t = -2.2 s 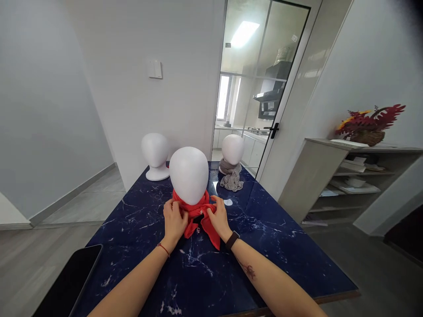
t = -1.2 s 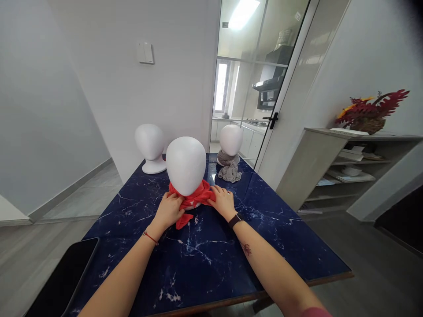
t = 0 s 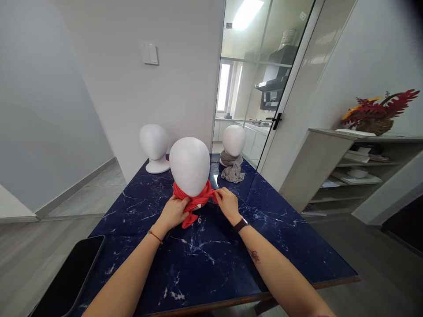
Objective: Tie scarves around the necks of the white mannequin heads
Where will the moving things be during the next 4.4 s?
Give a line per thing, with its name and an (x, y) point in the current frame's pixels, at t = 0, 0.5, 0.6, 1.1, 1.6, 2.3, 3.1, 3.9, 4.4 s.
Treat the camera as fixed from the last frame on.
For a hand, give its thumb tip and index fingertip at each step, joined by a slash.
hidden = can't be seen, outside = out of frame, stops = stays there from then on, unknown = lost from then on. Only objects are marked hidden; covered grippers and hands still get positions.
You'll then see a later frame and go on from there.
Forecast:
coral red scarf: (194, 202) (196, 207) (195, 207) (200, 199) (196, 200) (194, 203) (190, 208) (193, 223) (189, 219)
left hand: (186, 211)/(189, 203) (193, 212)/(193, 209) (191, 213)/(194, 210) (190, 210)/(185, 218) (171, 200)/(172, 195) (177, 204)/(180, 188) (176, 204)/(183, 197) (193, 209)/(188, 217) (176, 206)/(174, 200)
right hand: (216, 191)/(214, 193) (201, 204)/(199, 204) (199, 210)/(201, 208) (228, 186)/(226, 188) unknown

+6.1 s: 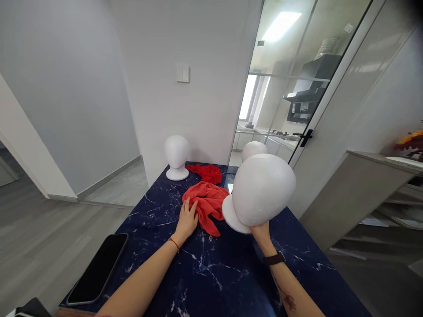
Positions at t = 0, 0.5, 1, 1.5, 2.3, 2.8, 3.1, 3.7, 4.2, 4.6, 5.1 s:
white mannequin head: (258, 188) (204, 181) (162, 175) stops
coral red scarf: (206, 201) (206, 201) (206, 201) (206, 201) (209, 187) (203, 197) stops
white mannequin head: (253, 151) (253, 151) (253, 151) (253, 151) (252, 160) (232, 187) (225, 191) (248, 204) stops
gray scarf: (249, 189) (249, 189) (249, 189) (249, 189) (245, 186) (236, 227) (221, 242) (235, 256) (246, 247) (231, 248) (231, 251)
left hand: (195, 215)/(197, 202) (201, 222)/(204, 216) (200, 222)/(207, 215) (206, 220)/(211, 212) (201, 196)/(200, 186) (224, 224)/(219, 202) (220, 231)/(222, 217) (214, 237)/(222, 237) (201, 215)/(205, 208) (205, 218)/(204, 205) (224, 242)/(228, 239)

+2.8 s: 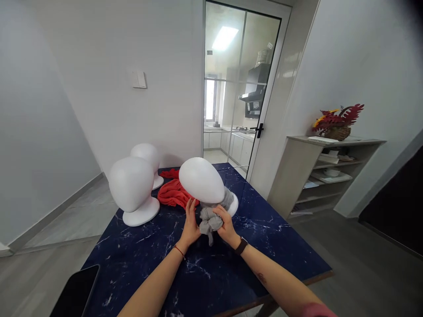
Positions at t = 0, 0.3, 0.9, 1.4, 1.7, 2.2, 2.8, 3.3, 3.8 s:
white mannequin head: (204, 183) (199, 189) (221, 195) (221, 194) (221, 194) (223, 193) (222, 191) (223, 193) (242, 183)
gray scarf: (211, 217) (199, 237) (216, 246) (223, 234) (212, 240) (210, 246) (213, 249) (218, 250) (211, 235)
left hand: (204, 219)/(196, 200) (201, 227)/(201, 213) (197, 235)/(204, 232) (181, 218)/(184, 210) (186, 220)/(183, 207) (207, 236)/(210, 232) (219, 245)/(230, 234) (215, 240)/(220, 232) (214, 236)/(217, 232)
right hand: (213, 220)/(208, 215) (202, 234)/(198, 233) (228, 252)/(226, 240) (250, 199)/(248, 204) (245, 199)/(248, 197) (232, 215)/(228, 208) (235, 215)/(233, 216) (222, 222)/(223, 207) (230, 209)/(234, 198)

